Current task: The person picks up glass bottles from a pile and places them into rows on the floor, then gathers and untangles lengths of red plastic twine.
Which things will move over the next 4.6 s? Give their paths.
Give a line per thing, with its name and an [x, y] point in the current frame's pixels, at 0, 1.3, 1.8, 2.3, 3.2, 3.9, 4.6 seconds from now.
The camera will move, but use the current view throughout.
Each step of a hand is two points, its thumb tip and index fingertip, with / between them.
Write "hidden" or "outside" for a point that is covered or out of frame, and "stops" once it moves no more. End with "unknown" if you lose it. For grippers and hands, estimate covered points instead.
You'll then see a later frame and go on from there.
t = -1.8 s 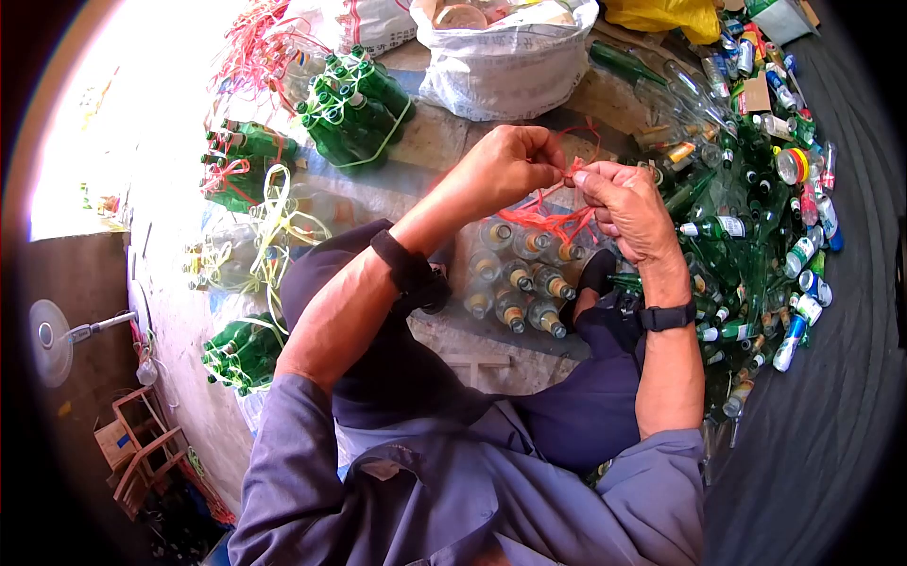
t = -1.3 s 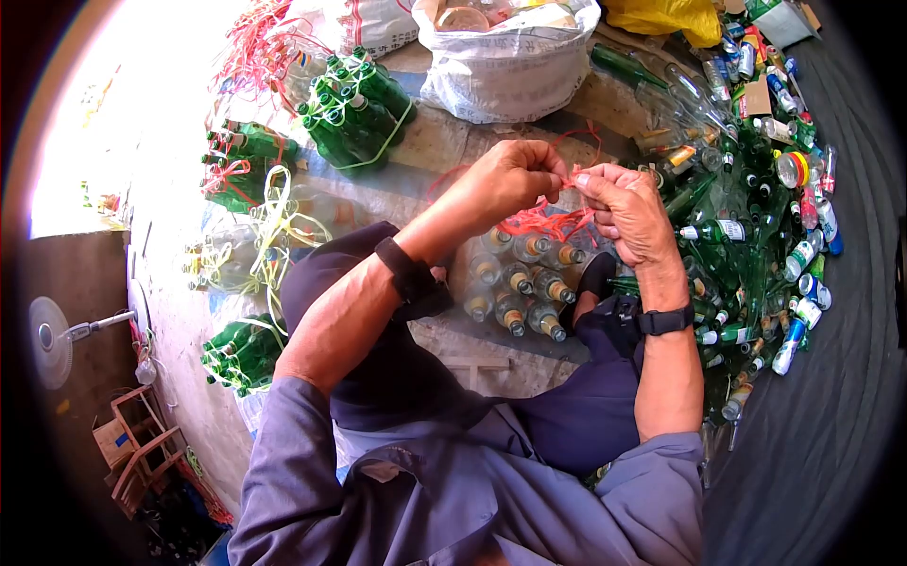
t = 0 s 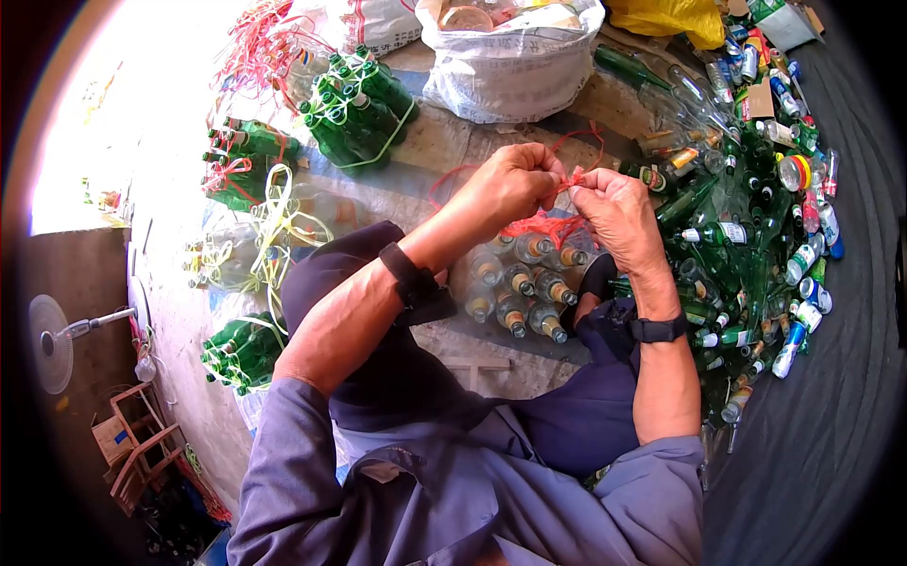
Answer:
left hand: [560, 179]/[561, 180] [564, 179]/[560, 182] [559, 165]/[560, 175] [562, 168]/[562, 181] [556, 162]/[556, 174] [559, 160]/[559, 171] [563, 155]/[563, 171]
right hand: [574, 184]/[570, 193] [565, 187]/[564, 190] [571, 187]/[565, 191] [579, 179]/[567, 183] [573, 190]/[563, 188] [571, 178]/[565, 173] [573, 180]/[565, 189]

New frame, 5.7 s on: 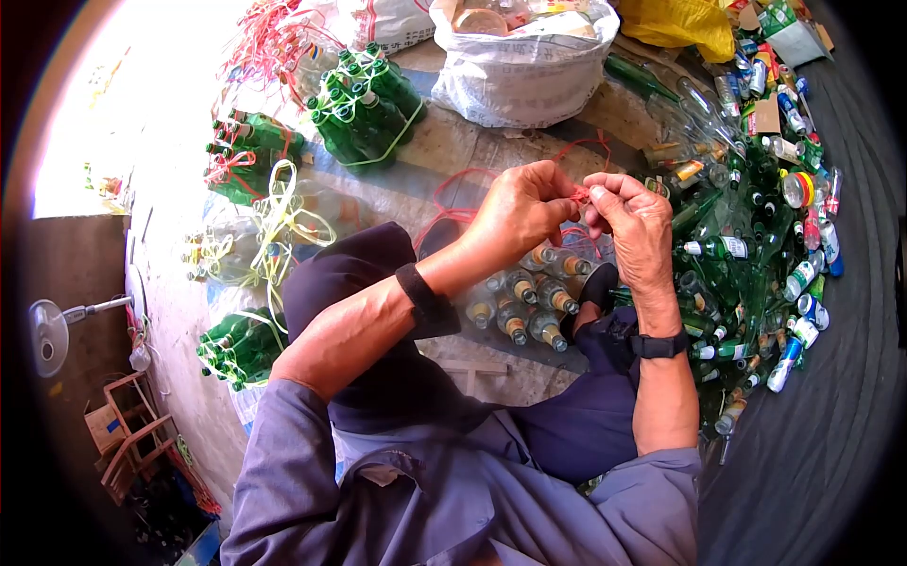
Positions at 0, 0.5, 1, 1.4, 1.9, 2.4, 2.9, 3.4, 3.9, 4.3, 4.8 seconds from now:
bunch of red plastic twine: [575, 205] [579, 196] [574, 202] [571, 203] [566, 228] [566, 237] [564, 241] [443, 209] [481, 184] [573, 197] [546, 92]
left hand: [579, 203]/[572, 203] [584, 202]/[580, 194] [575, 200]/[577, 162] [564, 194]/[554, 151] [568, 197]/[566, 189] [563, 211]/[557, 203] [564, 216]/[554, 205] [562, 214]/[555, 206] [572, 205]/[575, 173] [566, 234]/[564, 234] [569, 118]/[572, 171]
right hand: [596, 184]/[585, 180] [596, 185]/[589, 177] [591, 188]/[586, 175] [589, 188]/[587, 177] [583, 188]/[580, 184] [572, 197]/[570, 196] [574, 198]/[568, 196] [576, 199]/[571, 194] [573, 187]/[571, 171] [596, 164]/[590, 149] [567, 182]/[543, 142]

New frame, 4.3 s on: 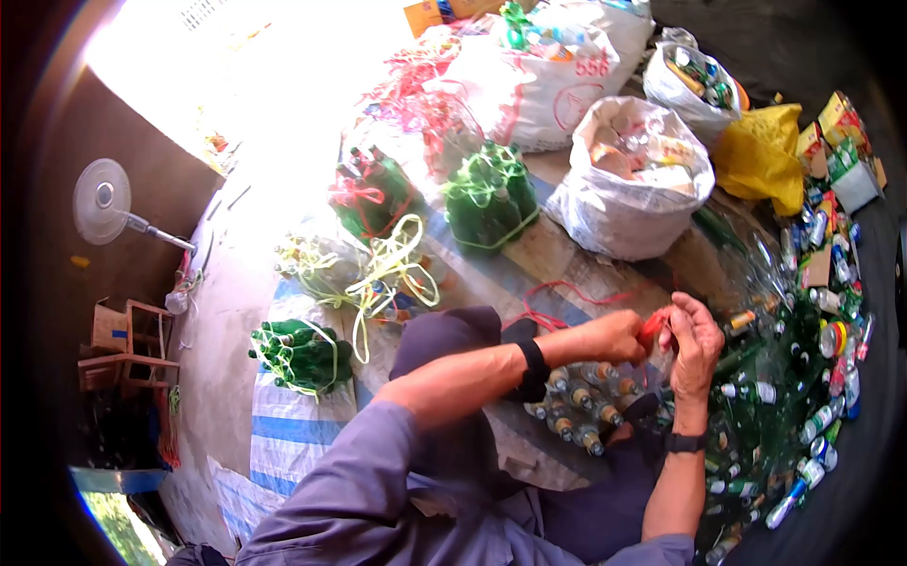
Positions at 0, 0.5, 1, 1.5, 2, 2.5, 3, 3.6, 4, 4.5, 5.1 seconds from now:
bunch of red plastic twine: [653, 327] [661, 249] [618, 210] [678, 312] [671, 290] [646, 218] [591, 200] [669, 296] [665, 279] [635, 231] [619, 213]
left hand: [640, 353]/[637, 353] [672, 273]/[663, 309] [566, 156]/[611, 188] [681, 334]/[685, 323] [677, 303]/[686, 297] [636, 215]/[659, 223] [605, 206]/[618, 216] [687, 313]/[675, 331] [674, 294]/[674, 285] [632, 227]/[644, 239] [607, 203]/[621, 217]
right hand: [677, 306]/[675, 294] [658, 315]/[644, 281] [664, 319]/[661, 333] [701, 301]/[678, 316] [703, 293]/[677, 302] [620, 326]/[609, 314] [649, 328]/[650, 340] [692, 301]/[671, 315] [698, 293]/[674, 307] [701, 295]/[688, 289] [626, 344]/[627, 345]

